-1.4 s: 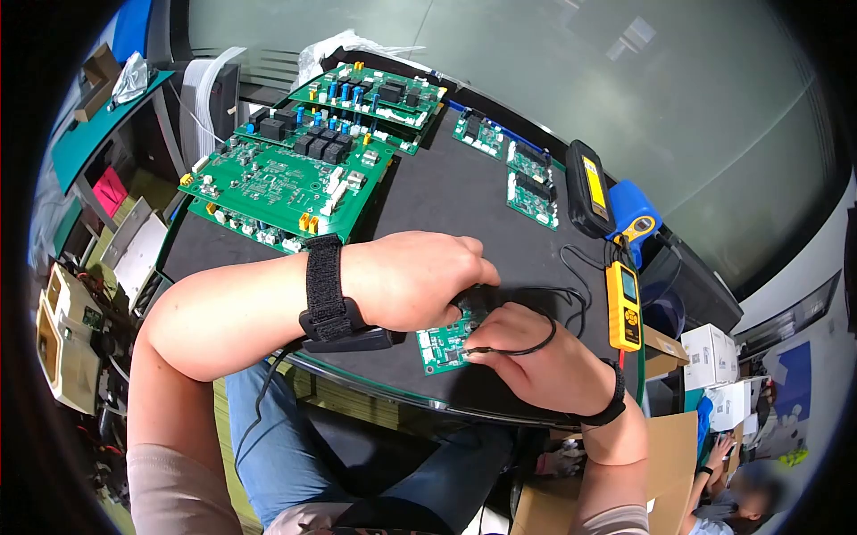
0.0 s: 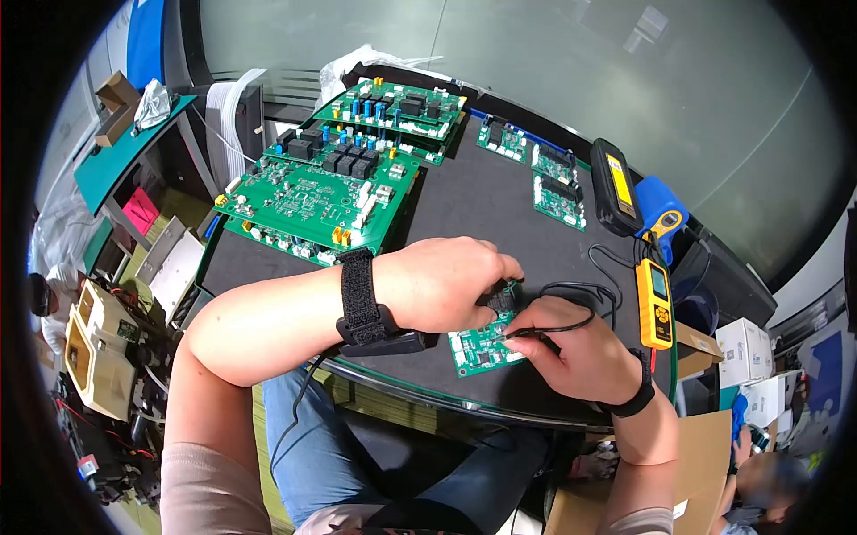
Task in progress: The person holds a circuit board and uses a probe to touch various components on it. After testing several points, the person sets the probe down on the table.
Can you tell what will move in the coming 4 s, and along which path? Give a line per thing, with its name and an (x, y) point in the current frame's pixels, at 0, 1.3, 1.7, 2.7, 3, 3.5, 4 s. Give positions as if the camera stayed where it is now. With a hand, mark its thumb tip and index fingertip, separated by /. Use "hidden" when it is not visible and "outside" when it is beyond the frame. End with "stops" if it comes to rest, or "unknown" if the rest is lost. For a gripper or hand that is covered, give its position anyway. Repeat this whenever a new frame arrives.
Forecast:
left hand: (482, 317)/(512, 276) (495, 315)/(494, 274) stops

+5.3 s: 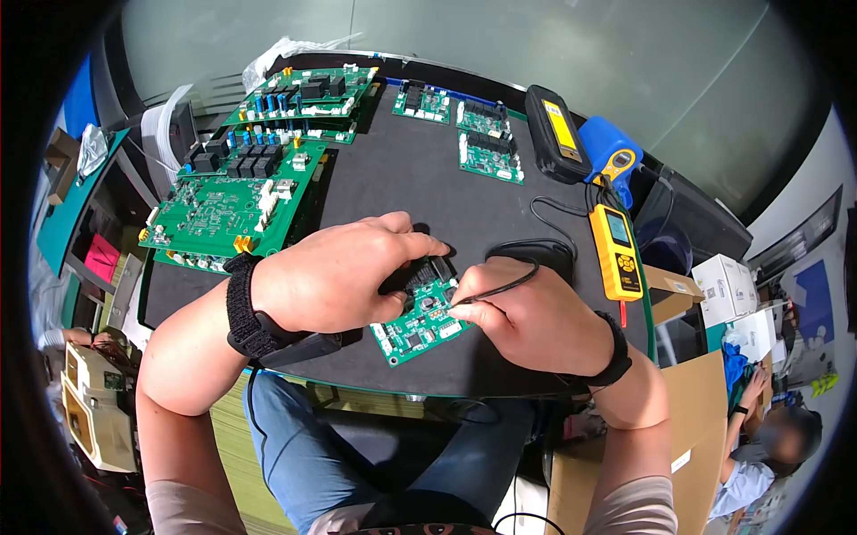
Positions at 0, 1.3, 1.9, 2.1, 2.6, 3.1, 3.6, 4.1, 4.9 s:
black wired test probe: (467, 301) (480, 284) (476, 284) (472, 292) (466, 306) stops
left hand: (397, 301)/(443, 248) (405, 310)/(425, 254) (399, 301)/(427, 252) (396, 299)/(432, 255) stops

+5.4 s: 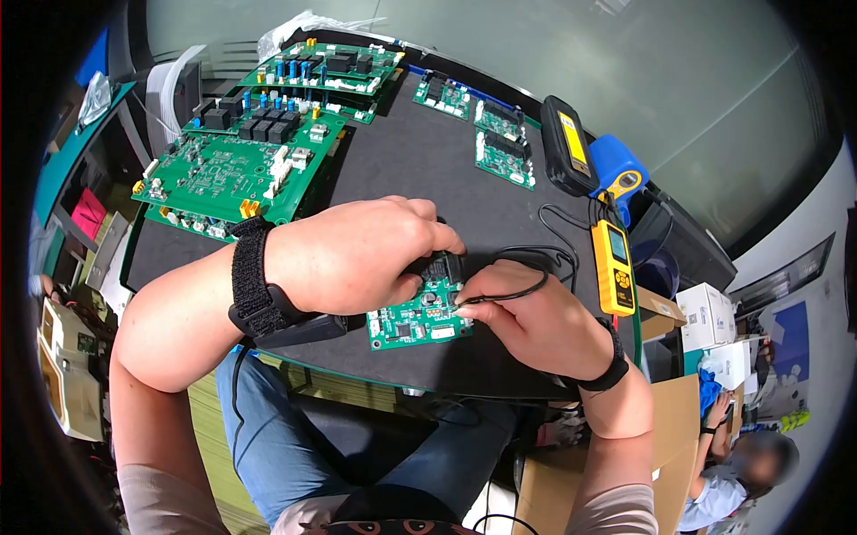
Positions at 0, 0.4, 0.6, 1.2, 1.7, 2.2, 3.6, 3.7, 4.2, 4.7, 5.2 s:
small green circuit board: (418, 304) (416, 302) (416, 303) (417, 303) (417, 303) (418, 301) (417, 329) stops
left hand: (404, 280)/(452, 247) (404, 281)/(453, 247) (405, 280)/(453, 247) (404, 280)/(454, 246) (405, 280)/(453, 247) (404, 280)/(451, 248) (429, 293)/(390, 267) stops

